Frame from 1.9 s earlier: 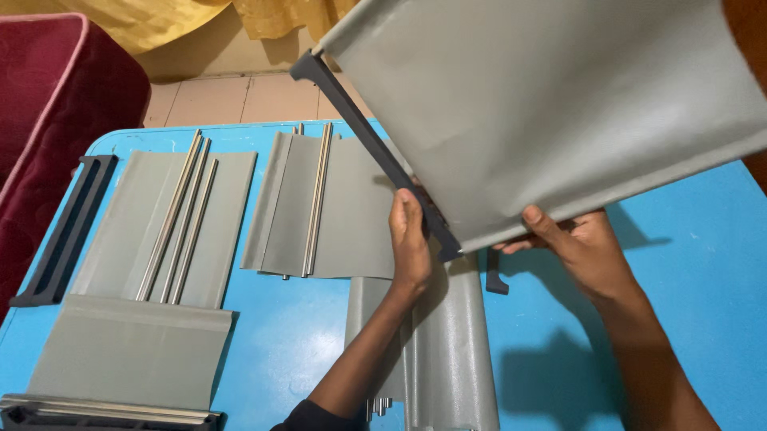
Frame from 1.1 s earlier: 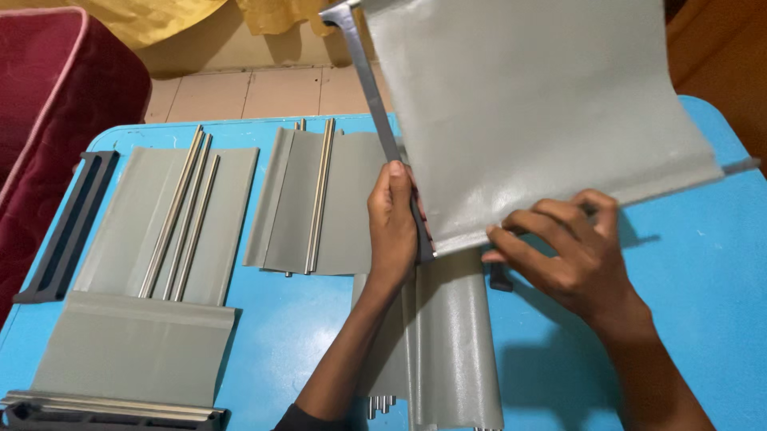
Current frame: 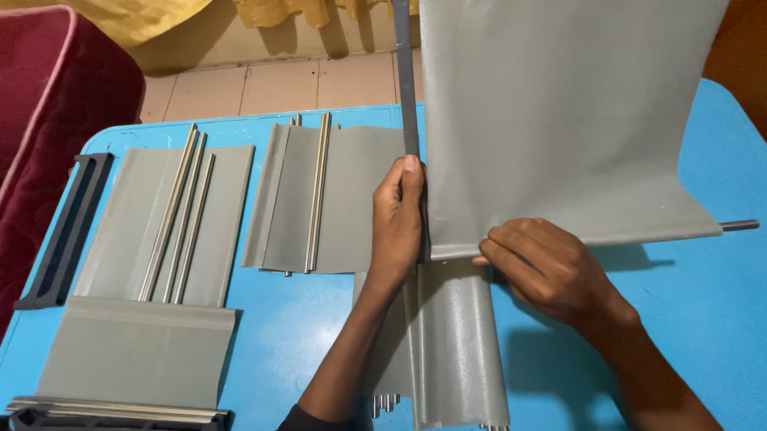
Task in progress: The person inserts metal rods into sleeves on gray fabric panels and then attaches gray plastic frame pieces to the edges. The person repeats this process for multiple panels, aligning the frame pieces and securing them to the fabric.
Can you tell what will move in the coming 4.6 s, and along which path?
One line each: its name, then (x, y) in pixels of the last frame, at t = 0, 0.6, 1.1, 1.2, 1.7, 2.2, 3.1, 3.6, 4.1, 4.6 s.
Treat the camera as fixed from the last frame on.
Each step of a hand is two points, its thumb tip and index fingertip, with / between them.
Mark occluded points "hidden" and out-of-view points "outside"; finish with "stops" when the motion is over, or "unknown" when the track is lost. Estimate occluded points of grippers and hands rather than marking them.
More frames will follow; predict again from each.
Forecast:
gray fabric panel with rods: (557, 120) (550, 110) (550, 108) (542, 102) (500, 92) (476, 107) (417, 354) (425, 403) (405, 406) (406, 398)
dark gray plastic frame piece: (410, 126) (391, 118) (387, 115) (378, 114) (357, 115) (356, 177) outside outside outside outside
dark gray plastic frame piece: (503, 273) (503, 273) (503, 273) (503, 273) (503, 273) (503, 273) (503, 273) (503, 273) (492, 242) (484, 313)
left hand: (410, 162)/(425, 196) (391, 155)/(415, 183) (385, 158)/(411, 182) (378, 155)/(404, 181) (375, 156)/(399, 172) (391, 213)/(410, 210) (282, 274)/(297, 263) (289, 312)/(312, 308) (273, 319)/(298, 315) (279, 303)/(307, 296)
right hand: (481, 260)/(486, 247) (502, 244)/(498, 236) (482, 257)/(486, 241) (489, 251)/(495, 239) (504, 257)/(517, 275) (544, 201)/(526, 192) (519, 332)/(491, 322) (526, 254)/(518, 261) (502, 223)/(500, 207) (523, 219)/(492, 207)

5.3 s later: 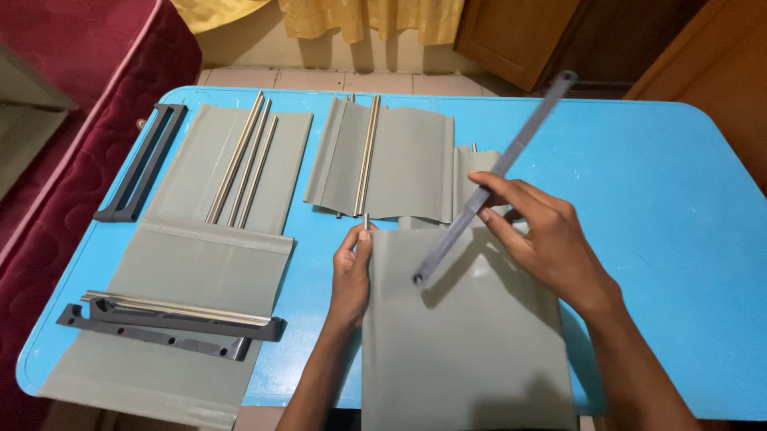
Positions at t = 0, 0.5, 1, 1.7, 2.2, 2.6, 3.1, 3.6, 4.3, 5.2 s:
gray fabric panel with rods: (465, 329) (462, 328) (457, 324) (449, 323) (446, 318) (445, 321) (445, 322) (448, 326) (455, 342) (451, 343)
dark gray plastic frame piece: (468, 425) outside outside (439, 430) (430, 429) (425, 429) (420, 429) outside outside outside
dark gray plastic frame piece: (495, 177) (473, 205) (466, 194) (443, 181) (429, 188) (433, 190) (438, 191) (431, 194) (414, 217) (406, 227)
left hand: (366, 229)/(383, 236) (376, 231)/(384, 232) (378, 223)/(381, 222) (363, 216)/(368, 213) (359, 218)/(364, 209) (364, 221)/(368, 210) (367, 223)/(369, 211) (368, 220)/(375, 217) (382, 233)/(394, 237) (388, 236)/(398, 240)
right hand: (481, 216)/(474, 172) (483, 214)/(482, 182) (471, 199)/(473, 175) (456, 189)/(459, 169) (451, 193)/(454, 174) (450, 199)/(457, 179) (452, 201)/(459, 183) (455, 196)/(462, 178) (444, 216)/(431, 179) (424, 224)/(404, 191)

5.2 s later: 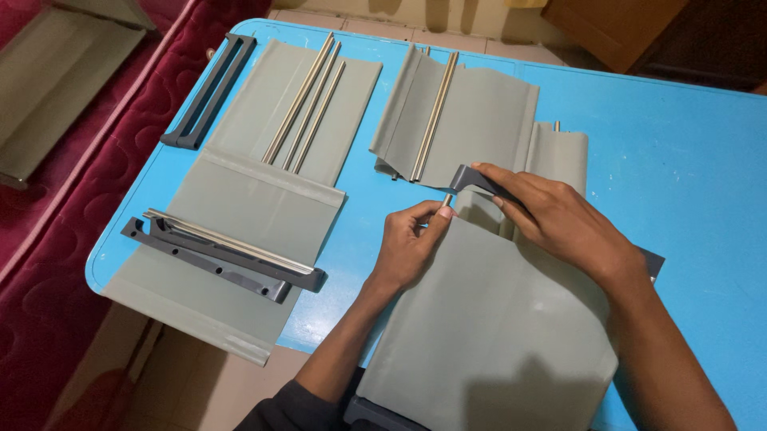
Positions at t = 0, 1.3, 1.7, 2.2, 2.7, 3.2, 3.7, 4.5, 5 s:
dark gray plastic frame piece: (521, 204) (509, 206) (565, 229) (562, 230) (556, 232) (567, 226) (566, 227) (534, 219) (572, 230)
right hand: (494, 203)/(477, 163) (501, 212)/(482, 180) (484, 208)/(480, 184) (483, 212)/(476, 182) (484, 218)/(470, 180) (494, 209)/(482, 173) (490, 205)/(480, 180) (499, 235)/(489, 177) (595, 261)/(585, 265)

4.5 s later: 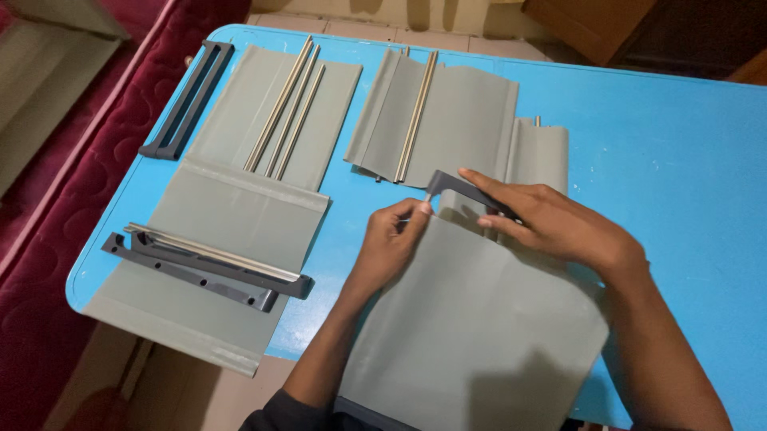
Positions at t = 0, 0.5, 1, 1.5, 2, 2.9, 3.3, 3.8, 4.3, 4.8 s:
gray fabric panel with rods: (473, 333) (477, 333) (507, 305) (486, 240) (475, 214) (446, 203) (453, 179) (468, 128) (457, 140) (459, 149)
dark gray plastic frame piece: (378, 419) (388, 418) (418, 392) (387, 282) (376, 237) (342, 227) (346, 190) (371, 125) (367, 132) (372, 134)
dark gray plastic frame piece: (509, 211) (547, 220) (606, 197) (620, 175) (598, 181) (579, 171) (591, 163) (593, 133) (580, 146) (580, 165)
left hand: (427, 206)/(435, 220) (435, 212)/(431, 198) (415, 259)/(400, 218) (531, 345)/(530, 356) (528, 315)/(534, 306) (505, 280)/(534, 281) (498, 259)/(521, 259) (489, 203)/(509, 206) (507, 216)/(514, 211) (516, 226)/(519, 224)
right hand: (476, 229)/(464, 173) (571, 249)/(562, 253) (630, 225)/(610, 236) (635, 207)/(618, 215) (611, 200)/(591, 208) (587, 230)/(568, 187) (600, 210)/(573, 171) (577, 182)/(574, 147) (572, 187)/(559, 156) (589, 189)/(559, 174)

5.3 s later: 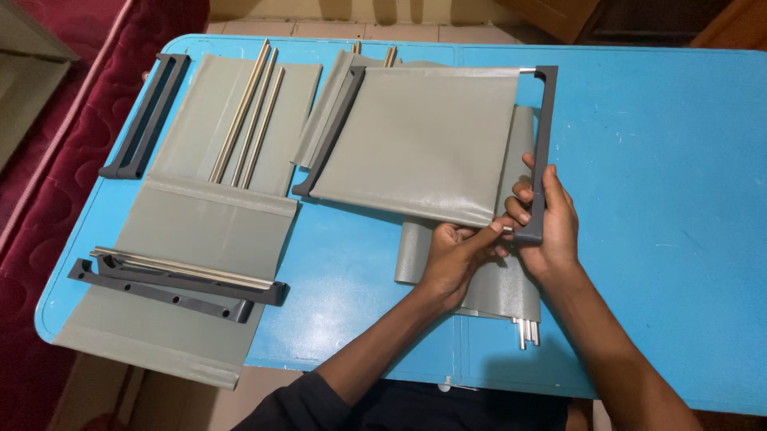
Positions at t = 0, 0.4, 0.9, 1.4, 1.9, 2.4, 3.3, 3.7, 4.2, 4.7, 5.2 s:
gray fabric panel with rods: (419, 144) (423, 145) (418, 145) (418, 144) (420, 146) (405, 142) (404, 139) (399, 138) (407, 135) (418, 101) (418, 95)
dark gray plastic frame piece: (333, 132) (336, 134) (331, 134) (332, 132) (332, 129) (317, 128) (315, 126) (311, 125) (325, 107) (316, 64) (296, 52)
dark gray plastic frame piece: (542, 150) (542, 150) (539, 150) (541, 152) (538, 152) (522, 150) (522, 139) (517, 140) (520, 160) (536, 145) (546, 133)
left hand: (497, 227)/(507, 226) (499, 229)/(504, 230) (493, 226)/(502, 229) (494, 228)/(499, 228) (499, 227)/(501, 224) (484, 217)/(486, 213) (483, 215)/(483, 209) (474, 206)/(486, 213) (466, 209)/(473, 216) (466, 212)/(470, 219) (382, 164)/(389, 165)
right hand: (556, 167)/(524, 158) (557, 170)/(524, 160) (555, 167)/(521, 159) (554, 167)/(521, 160) (553, 170)/(520, 160) (522, 210)/(492, 211) (516, 200)/(501, 195) (519, 199)/(498, 196) (503, 214)/(493, 212) (492, 225)/(486, 217) (488, 235)/(488, 218)

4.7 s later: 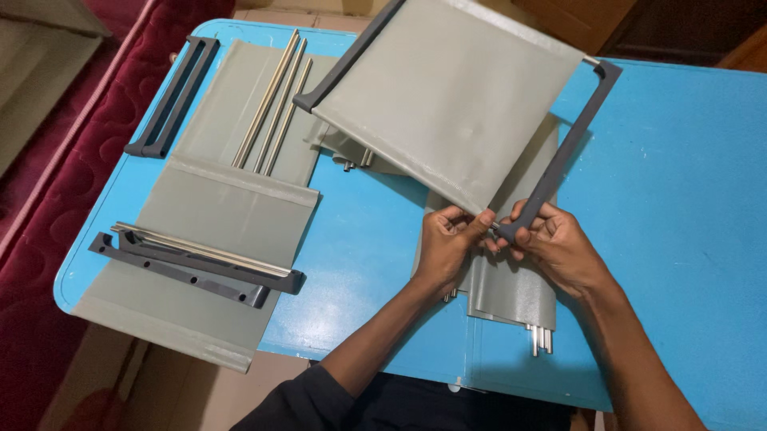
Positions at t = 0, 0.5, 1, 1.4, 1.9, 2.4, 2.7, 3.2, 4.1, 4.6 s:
gray fabric panel with rods: (449, 98) (451, 91) (444, 88) (448, 80) (444, 81) (440, 80) (444, 78) (445, 74) (467, 77) (477, 79)
dark gray plastic frame piece: (350, 54) (333, 41) (328, 69) (327, 77) (321, 73) (319, 73) (320, 72) (327, 72) (340, 74) (349, 71)
dark gray plastic frame piece: (567, 150) (580, 138) (592, 120) (605, 108) (606, 106) (604, 102) (606, 100) (616, 86) (648, 85) (665, 81)
left hand: (491, 213)/(493, 220) (410, 159)/(415, 161) (276, 143)/(308, 125) (300, 161)/(313, 156) (301, 156)/(317, 161) (304, 158)/(318, 160) (306, 156)/(318, 163) (317, 159)/(330, 156) (330, 160)/(343, 165) (340, 162)/(354, 165)
right hand: (515, 228)/(509, 219) (512, 237)/(511, 221) (544, 231)/(542, 220) (575, 211)/(565, 198) (581, 199)/(565, 186) (590, 186)/(572, 178) (595, 181)/(572, 179) (595, 191)/(589, 155) (630, 190)/(618, 167) (643, 187)/(631, 168)

